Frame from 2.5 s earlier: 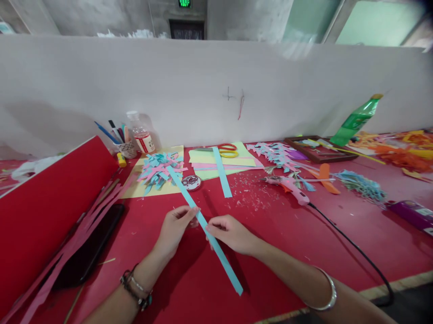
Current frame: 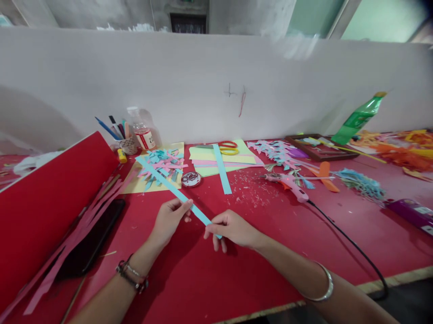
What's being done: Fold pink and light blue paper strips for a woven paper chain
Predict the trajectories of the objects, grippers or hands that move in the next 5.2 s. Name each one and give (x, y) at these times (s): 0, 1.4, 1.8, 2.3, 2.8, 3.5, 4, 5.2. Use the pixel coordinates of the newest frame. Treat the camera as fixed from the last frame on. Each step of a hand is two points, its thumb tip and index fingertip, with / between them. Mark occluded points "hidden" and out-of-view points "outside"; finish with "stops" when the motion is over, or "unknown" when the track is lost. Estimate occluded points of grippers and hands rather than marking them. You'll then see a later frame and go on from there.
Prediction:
light blue paper strip: (181, 197) (204, 212) (218, 212) (210, 223) (210, 226) (179, 224) (194, 231) hidden
left hand: (193, 201)/(188, 212) (203, 206)/(201, 217) (224, 231)/(228, 235) (208, 221)/(202, 232) (209, 222)/(201, 235) (168, 226)/(159, 240) (189, 232)/(187, 241) unknown
right hand: (207, 228)/(207, 241) (213, 216)/(208, 220) (223, 215)/(223, 218) (215, 221)/(214, 223) (219, 224)/(218, 224) (237, 203)/(240, 208) (204, 233)/(203, 235) (253, 203)/(252, 208)

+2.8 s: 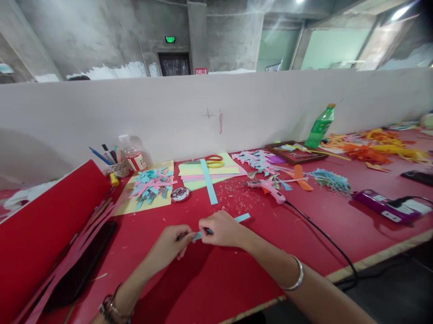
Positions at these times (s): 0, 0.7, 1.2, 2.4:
light blue paper strip: (198, 237) (167, 238) (181, 242) hidden
left hand: (195, 233)/(189, 246) (157, 241)/(149, 256) (176, 243)/(176, 253) unknown
right hand: (206, 234)/(206, 235) (221, 212)/(224, 217) (190, 243)/(190, 246) (235, 211)/(236, 216)

